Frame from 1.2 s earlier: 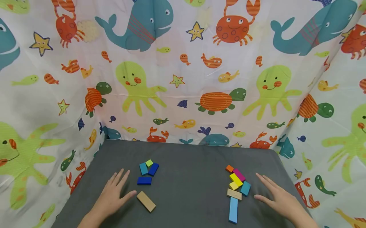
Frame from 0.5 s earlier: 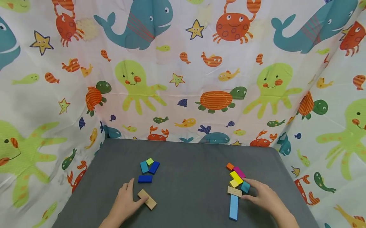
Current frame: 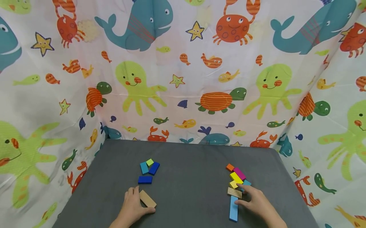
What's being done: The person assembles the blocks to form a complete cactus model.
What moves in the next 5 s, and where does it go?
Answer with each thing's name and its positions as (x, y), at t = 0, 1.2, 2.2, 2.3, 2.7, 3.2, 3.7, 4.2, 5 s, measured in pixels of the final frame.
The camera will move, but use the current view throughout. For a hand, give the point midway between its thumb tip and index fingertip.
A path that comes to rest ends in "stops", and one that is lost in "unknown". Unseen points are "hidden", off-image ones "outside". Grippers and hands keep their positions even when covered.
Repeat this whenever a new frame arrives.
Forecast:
long natural wood block: (148, 199) (174, 206) (192, 215) stops
long light blue block: (234, 208) (234, 208) (234, 208) (234, 208) (233, 208) (232, 207) (214, 194) (204, 190) (195, 189)
left hand: (149, 196) (179, 204) (198, 211) (198, 212) (193, 215) stops
right hand: (236, 192) (231, 201) (231, 205) (231, 206) (230, 207) (229, 205) (212, 191) (203, 188) (195, 186)

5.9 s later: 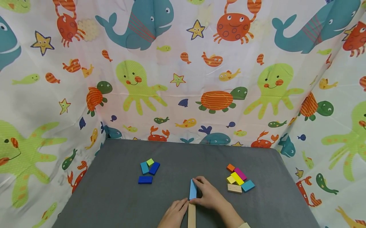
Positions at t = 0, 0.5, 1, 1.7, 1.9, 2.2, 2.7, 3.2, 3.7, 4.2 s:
left hand: (194, 214) (194, 214) (194, 213) (195, 210) (196, 205) stops
right hand: (191, 188) (191, 189) (192, 188) (191, 187) (192, 184) (195, 183) (206, 178) (220, 168) (228, 165) (232, 164)

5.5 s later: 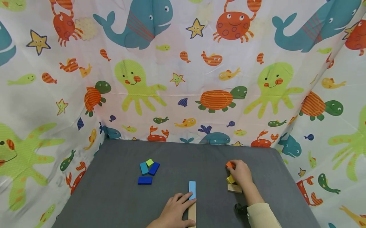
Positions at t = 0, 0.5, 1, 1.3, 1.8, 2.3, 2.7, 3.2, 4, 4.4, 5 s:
small orange block: (229, 165) (220, 164) (213, 166) (210, 166) (204, 167) (197, 171) (193, 175) stops
right hand: (229, 164) (220, 164) (213, 166) (210, 166) (204, 167) (197, 171) (194, 174) (193, 176) (193, 176) (193, 175) (197, 170)

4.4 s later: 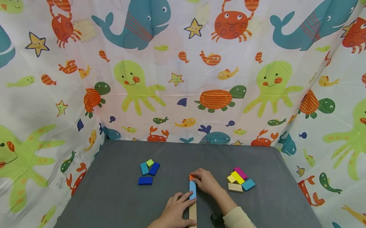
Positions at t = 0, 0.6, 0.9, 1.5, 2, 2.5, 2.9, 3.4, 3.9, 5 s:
short natural wood block: (235, 187) (235, 187) (235, 187) (235, 187) hidden hidden hidden (231, 187) (228, 185) (205, 185)
right hand: (193, 176) (197, 171) (201, 171) (210, 173) (216, 177) (222, 180) (226, 180) (232, 185) (227, 184) (206, 184)

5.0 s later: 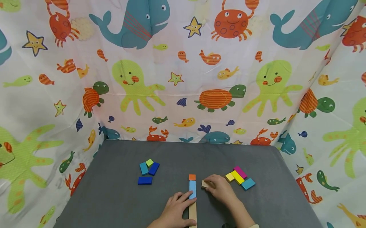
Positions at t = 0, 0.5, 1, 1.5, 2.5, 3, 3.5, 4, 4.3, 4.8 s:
right hand: (206, 184) (201, 184) (200, 183) (200, 182) (200, 180) (214, 175) (228, 176) (239, 178) (244, 180) (251, 182)

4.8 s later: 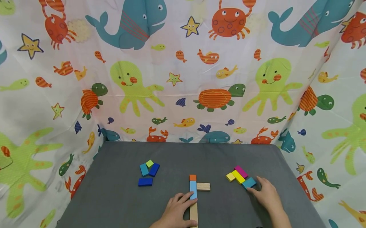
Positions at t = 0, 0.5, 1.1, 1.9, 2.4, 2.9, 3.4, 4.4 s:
teal block: (249, 183) (248, 183) (252, 179) (236, 173) (223, 171) (215, 171) (210, 173) (208, 176)
right hand: (252, 182) (250, 182) (253, 179) (235, 172) (224, 170) (216, 169) (211, 171) (209, 174)

